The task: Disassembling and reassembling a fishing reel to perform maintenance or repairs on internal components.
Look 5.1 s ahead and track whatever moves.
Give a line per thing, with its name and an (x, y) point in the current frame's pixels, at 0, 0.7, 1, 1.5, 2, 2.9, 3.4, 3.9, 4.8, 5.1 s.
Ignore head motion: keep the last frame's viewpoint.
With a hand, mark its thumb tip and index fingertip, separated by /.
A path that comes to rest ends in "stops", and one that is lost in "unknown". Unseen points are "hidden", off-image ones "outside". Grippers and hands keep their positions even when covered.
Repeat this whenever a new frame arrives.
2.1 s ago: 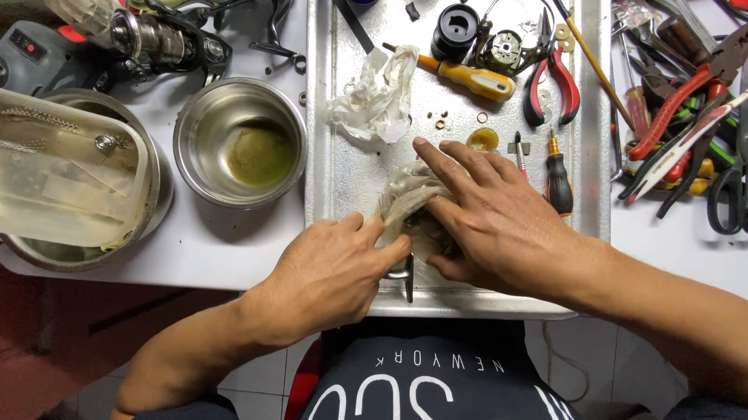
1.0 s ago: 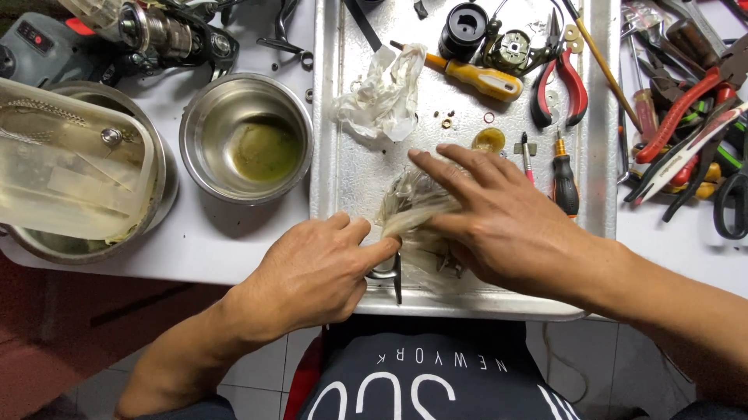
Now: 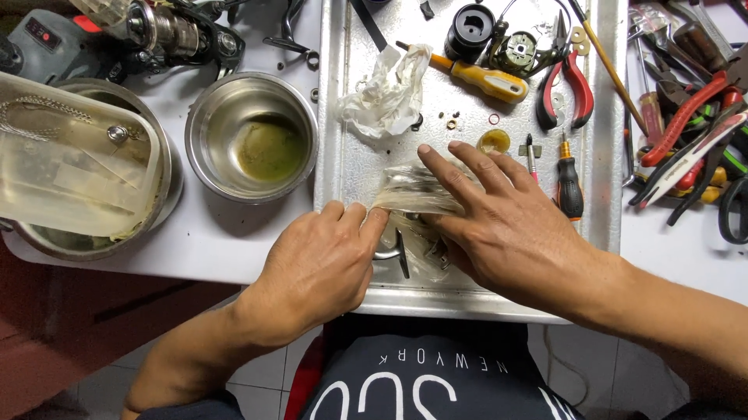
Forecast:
translucent plastic bag of reel parts: (421, 217) (420, 217) (420, 216) (419, 218) (431, 222) (418, 229) (414, 230) (421, 232) (413, 234) (413, 234)
dark fishing reel body with foot and shaft: (388, 252) (389, 261) (394, 266) (390, 265) (397, 288) (384, 276) (385, 273) (385, 280) (382, 258) (382, 256)
left hand: (368, 258)/(377, 212) (363, 257)/(376, 237) (368, 265)/(392, 235) (361, 263)/(378, 241) (374, 290)/(420, 245) (355, 279)/(383, 243) (357, 274)/(372, 251) (355, 278)/(375, 249) (360, 263)/(362, 243) (356, 260)/(360, 243)
right hand: (442, 240)/(436, 224) (444, 231)/(442, 223) (440, 241)/(433, 220) (443, 243)/(444, 230) (454, 230)/(451, 209) (420, 224)/(435, 226) (434, 230)/(407, 220) (444, 231)/(437, 231) (411, 220)/(419, 221) (420, 213)/(424, 216)

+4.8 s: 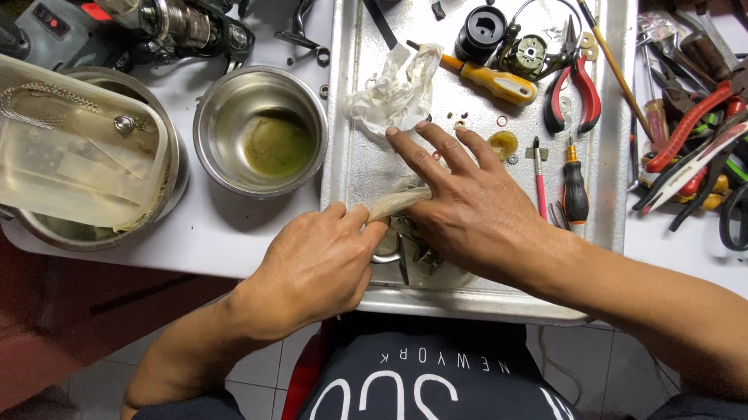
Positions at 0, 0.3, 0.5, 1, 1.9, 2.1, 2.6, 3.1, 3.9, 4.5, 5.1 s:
translucent plastic bag of reel parts: (421, 233) (421, 233) (424, 233) (418, 249) (424, 256) (424, 255) (426, 257) (427, 257) (449, 230) stops
dark fishing reel body with foot and shaft: (388, 257) (388, 254) (390, 253) (386, 253) (384, 252) (384, 251) (388, 255) (386, 253) (385, 236) (473, 120) (452, 126)
small metal ring part: hidden hidden hidden hidden hidden hidden hidden hidden (460, 181) (550, 173) (506, 166)
left hand: (366, 261)/(369, 241) (362, 258)/(367, 241) (369, 257)/(367, 238) (367, 261)/(363, 242) (364, 260)/(360, 237) (363, 257)/(363, 235) (367, 260)/(367, 238) (364, 259)/(368, 228) (375, 250)/(407, 208) (498, 69)/(501, 86) (485, 105)/(483, 92)
right hand: (419, 219)/(428, 221) (429, 212)/(432, 216) (438, 219)/(433, 219) (393, 216)/(421, 224) (390, 213)/(404, 210) (389, 209)/(405, 207) (391, 208)/(412, 211) (386, 201)/(401, 205) (470, 198)/(472, 183) (566, 191)/(555, 181) (528, 176)/(506, 167)

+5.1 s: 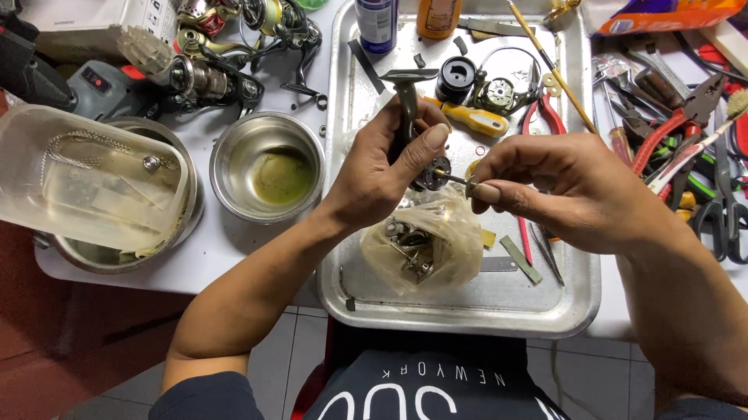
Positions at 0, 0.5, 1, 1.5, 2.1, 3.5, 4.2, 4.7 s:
small metal ring part: (470, 187) (456, 193) (456, 192) (456, 190) (457, 190) (444, 185) (439, 190) (435, 194)
left hand: (441, 137)/(443, 126) (454, 180)/(452, 143) (449, 177)/(448, 147) (448, 178)/(451, 148) (446, 171)/(434, 145) (434, 179)/(408, 154) (431, 183)/(409, 152) (428, 186)/(412, 149)
right hand: (488, 194)/(471, 187) (470, 198)/(467, 205) (466, 197)/(461, 198) (465, 195)/(460, 197) (461, 199)/(462, 202) (454, 197)/(456, 196) (447, 204)/(450, 202) (438, 207)/(447, 204)

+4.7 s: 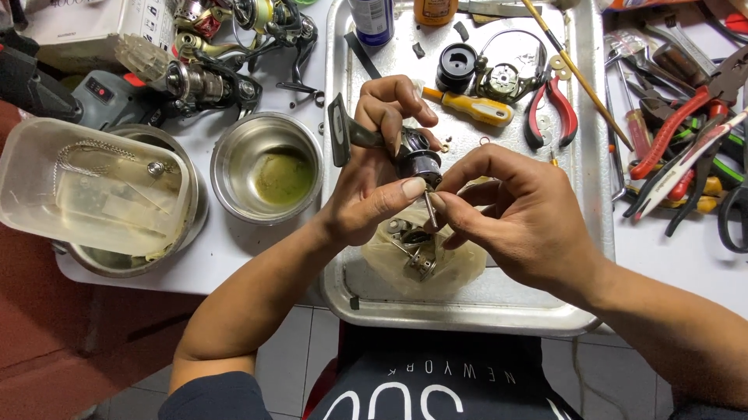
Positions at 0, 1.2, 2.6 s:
dark fishing reel body with foot and shaft: (407, 152) (396, 140) (380, 183)
left hand: (416, 185)/(400, 146) (402, 166)/(389, 137) (420, 217)/(423, 202)
right hand: (432, 205)/(442, 202) (440, 190)/(441, 188) (478, 245)/(494, 247)

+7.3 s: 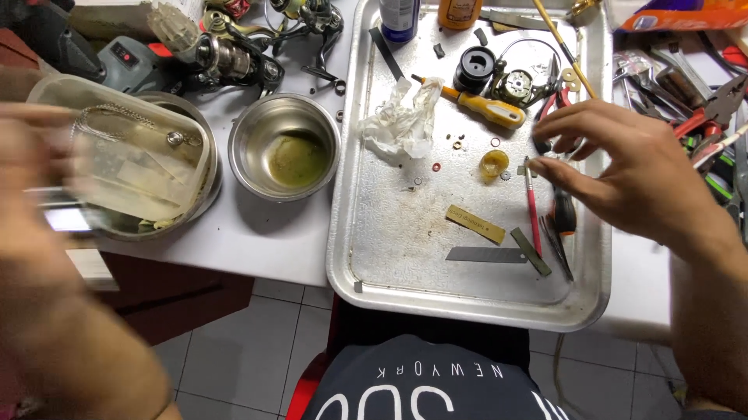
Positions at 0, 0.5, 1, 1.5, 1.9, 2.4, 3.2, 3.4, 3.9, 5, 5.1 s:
dark fishing reel body with foot and shaft: hidden (454, 144) (432, 119) (387, 87) (385, 88) (394, 101) (415, 122) (419, 122) (424, 130) (430, 135) (425, 133)
reel rotor with wire bail: (518, 84) (518, 84) (518, 84) (518, 84) (512, 85) (537, 49) (457, 134) (462, 127) (468, 133) (473, 142) (469, 136)
left hand: (17, 129)/(70, 121) (476, 109)/(483, 113) (429, 78)/(441, 91) (379, 46)/(395, 45) (381, 43)/(401, 53) (400, 69)/(413, 60) (431, 114)/(430, 104) (458, 184)/(444, 83) (460, 163)/(451, 102) (456, 169)/(460, 111) (456, 162)/(457, 112)
right hand: (538, 175)/(536, 140) (498, 173)/(495, 132) (558, 115)/(546, 135) (543, 104)/(519, 24) (559, 99)/(481, 62) (554, 104)/outside (477, 192)/(498, 63) (479, 185)/(501, 61) (496, 168)/(488, 96) (515, 131)/(509, 137) (494, 169)/(490, 108)

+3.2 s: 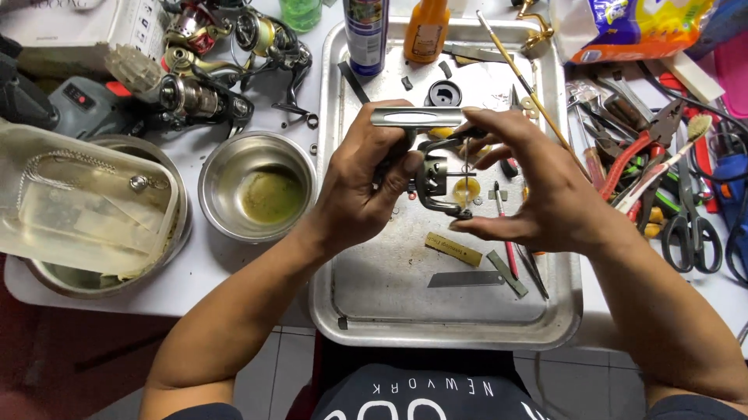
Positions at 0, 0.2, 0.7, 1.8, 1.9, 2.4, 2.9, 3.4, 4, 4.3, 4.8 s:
dark fishing reel body with foot and shaft: (397, 168) (400, 166) (405, 173) (411, 176) (406, 174) (440, 198) (398, 167) (413, 181) (414, 182) (414, 187) (412, 189)
reel rotor with wire bail: (437, 175) (442, 169) (448, 175) (452, 180) (449, 176) (469, 199) (434, 173) (448, 186) (451, 189) (452, 194) (452, 196)
left hand: (413, 162)/(411, 150) (442, 224)/(422, 129) (441, 203)/(430, 147) (437, 207)/(439, 154) (438, 201)/(435, 154) (452, 239)/(465, 157) (433, 196)/(433, 153) (445, 212)/(450, 173) (448, 213)/(453, 175) stops
right hand: (459, 228)/(472, 111) (462, 225)/(474, 106) (476, 206)/(465, 142) (490, 169)/(485, 172) (473, 205)/(466, 149) (474, 191)/(454, 194) (480, 202)/(489, 166) (460, 204)/(472, 185) (464, 203)/(474, 189) (466, 201)/(473, 193) (468, 200)/(470, 193)

